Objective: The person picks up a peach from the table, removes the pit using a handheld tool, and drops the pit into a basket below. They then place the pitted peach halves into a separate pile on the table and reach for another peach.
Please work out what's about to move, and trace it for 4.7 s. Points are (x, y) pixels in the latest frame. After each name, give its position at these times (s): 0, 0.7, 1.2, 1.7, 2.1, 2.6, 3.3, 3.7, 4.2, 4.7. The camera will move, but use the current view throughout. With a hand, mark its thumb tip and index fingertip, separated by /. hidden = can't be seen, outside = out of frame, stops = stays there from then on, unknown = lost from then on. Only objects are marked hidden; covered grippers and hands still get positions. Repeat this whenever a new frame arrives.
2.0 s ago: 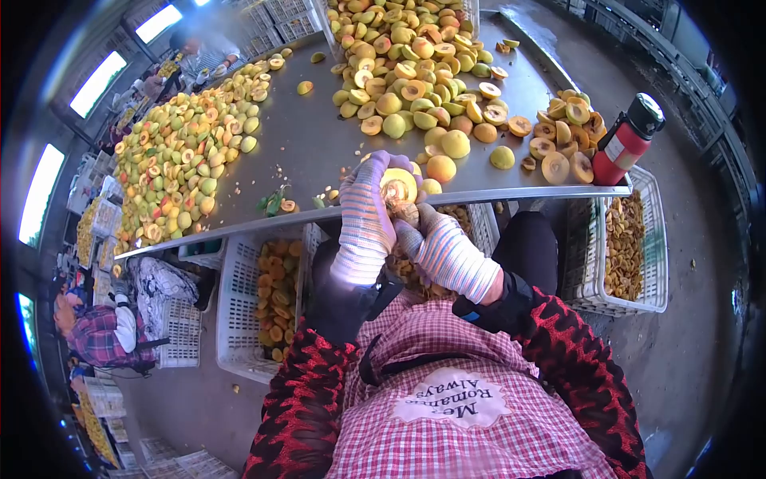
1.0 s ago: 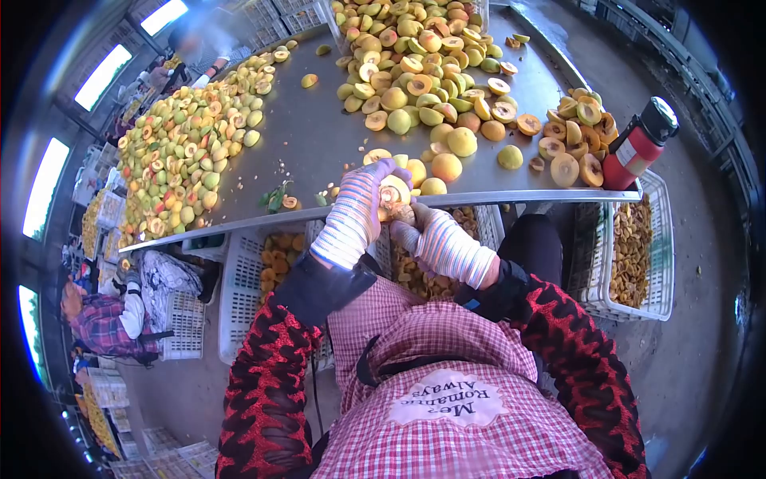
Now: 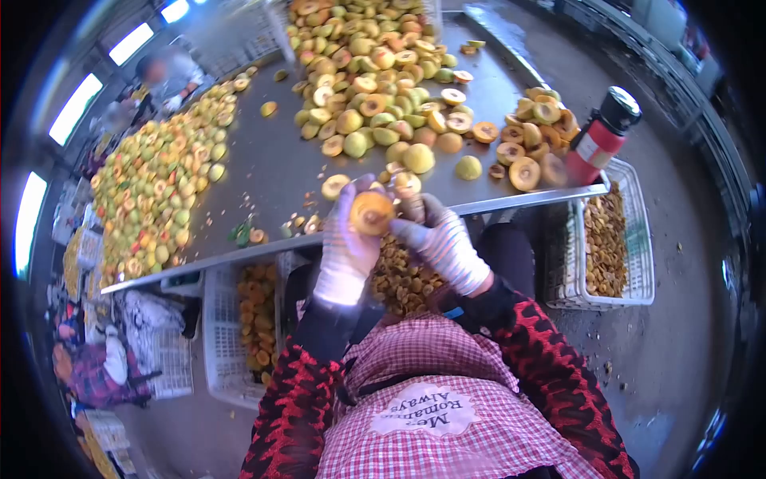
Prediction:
wooden-handled pitting tool: (410, 206) (550, 112) (538, 170) (552, 182) (539, 163) (386, 215) (364, 243) (362, 260) (425, 269) (480, 208)
yellow peach half: (371, 213) (546, 104) (550, 101) (550, 101) (550, 101) hidden hidden hidden hidden hidden
orange-fleshed peach half: (485, 132) (485, 132) (485, 132) (489, 135) (438, 125) (364, 192) (354, 216) (359, 226) (264, 256) hidden
left hand: (355, 194)/(369, 183) (361, 188)/(371, 184) (431, 143)/(438, 143) (491, 141)/(492, 123) (431, 108)/(439, 107) (328, 167)/(360, 158) (340, 171)/(366, 193) (328, 181)/(360, 193) (243, 233)/(259, 233) (409, 184)/(396, 171)
right hand: (393, 222)/(399, 205) (539, 120)/(553, 120) (531, 177)/(535, 173) (540, 185)/(540, 181) (526, 174)/(525, 172) (380, 237)/(392, 223) (356, 258)/(359, 259) (363, 274)/(364, 293) (426, 282)/(436, 269) (478, 220)/(487, 224)

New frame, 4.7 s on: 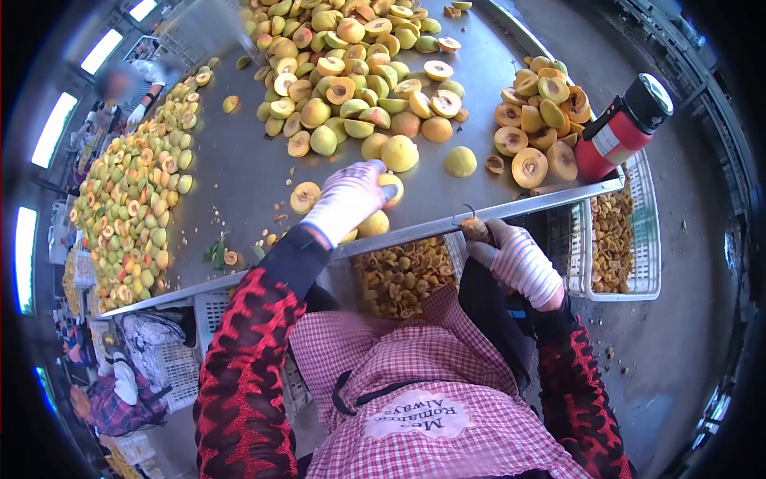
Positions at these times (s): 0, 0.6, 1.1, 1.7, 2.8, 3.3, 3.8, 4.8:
wooden-handled pitting tool: (475, 228) (388, 262) (374, 306) (356, 338) (375, 303) (389, 307) (318, 279) (324, 326)
blushed yellow peach half: (390, 189) (356, 218) (352, 279) (347, 300) (303, 271) hidden hidden hidden
pale yellow peach half: (305, 198) (305, 198) (305, 198) (305, 198) (305, 198) (305, 194) (291, 249) (313, 306)
left hand: (388, 194)/(372, 176) (307, 193)/(369, 187) (319, 263)/(359, 262) (299, 281)/(354, 286) (246, 263)/(294, 253) (302, 204)/(290, 181) (253, 232)/(283, 207) (279, 265)/(316, 280)
right hand: (473, 246)/(484, 246) (386, 291)/(399, 269) (369, 328)/(371, 296) (350, 355)/(358, 358) (385, 331)/(393, 329) (387, 320)/(397, 315) (314, 304)/(329, 290) (322, 338)/(333, 346)

